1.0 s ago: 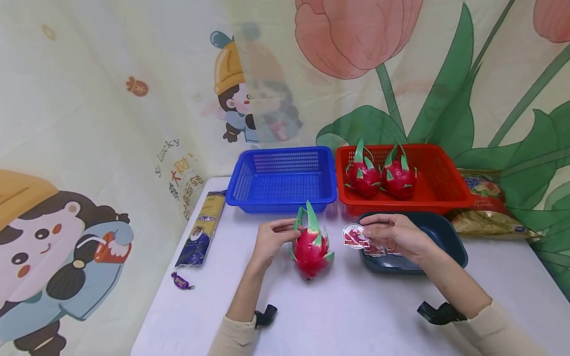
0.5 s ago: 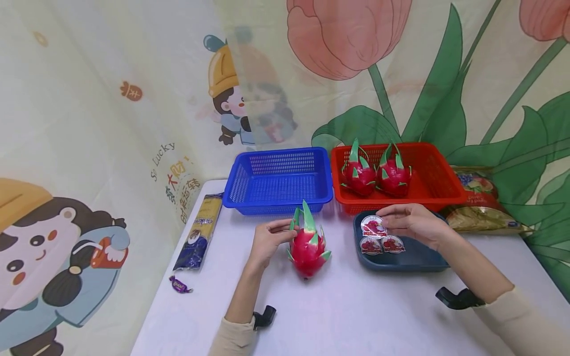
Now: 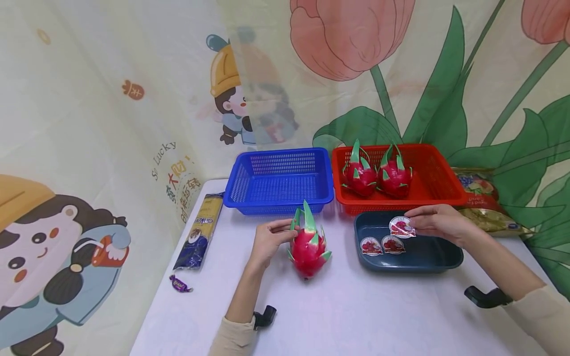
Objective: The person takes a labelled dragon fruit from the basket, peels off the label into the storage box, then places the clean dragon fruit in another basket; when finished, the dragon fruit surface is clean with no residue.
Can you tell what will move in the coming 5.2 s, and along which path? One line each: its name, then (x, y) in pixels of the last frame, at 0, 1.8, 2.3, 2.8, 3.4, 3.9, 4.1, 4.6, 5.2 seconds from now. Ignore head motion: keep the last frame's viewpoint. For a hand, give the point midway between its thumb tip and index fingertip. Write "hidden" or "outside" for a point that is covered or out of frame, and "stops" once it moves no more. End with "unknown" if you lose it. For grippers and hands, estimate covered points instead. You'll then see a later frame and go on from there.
round red and white label: (402, 227) (411, 236) stops
right hand: (407, 218) (416, 227) (418, 222) (419, 216) (360, 209) (327, 211) (319, 215) (308, 222) (315, 223)

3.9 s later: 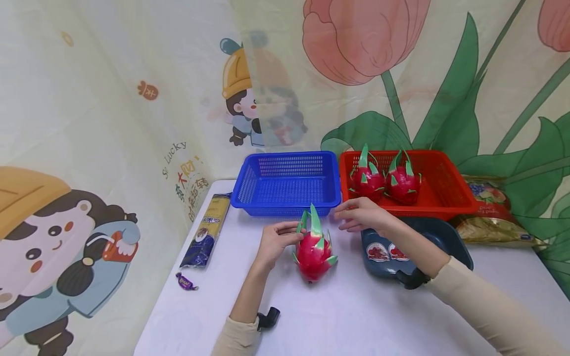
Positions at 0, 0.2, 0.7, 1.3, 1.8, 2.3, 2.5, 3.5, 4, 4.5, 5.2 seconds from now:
red dragon fruit with green tips: (313, 253) (314, 254) (315, 254) (323, 255) (337, 257) (362, 222) (371, 213) (430, 184) (438, 185) (448, 186) (428, 190)
left hand: (301, 231) (302, 231) (303, 231) (302, 226) (302, 218) (314, 217) (321, 218) (347, 205) stops
right hand: (334, 215) (325, 218) (314, 225) (321, 226) (336, 224) (370, 193) (381, 185) (452, 164) (473, 167) (480, 168) (439, 173)

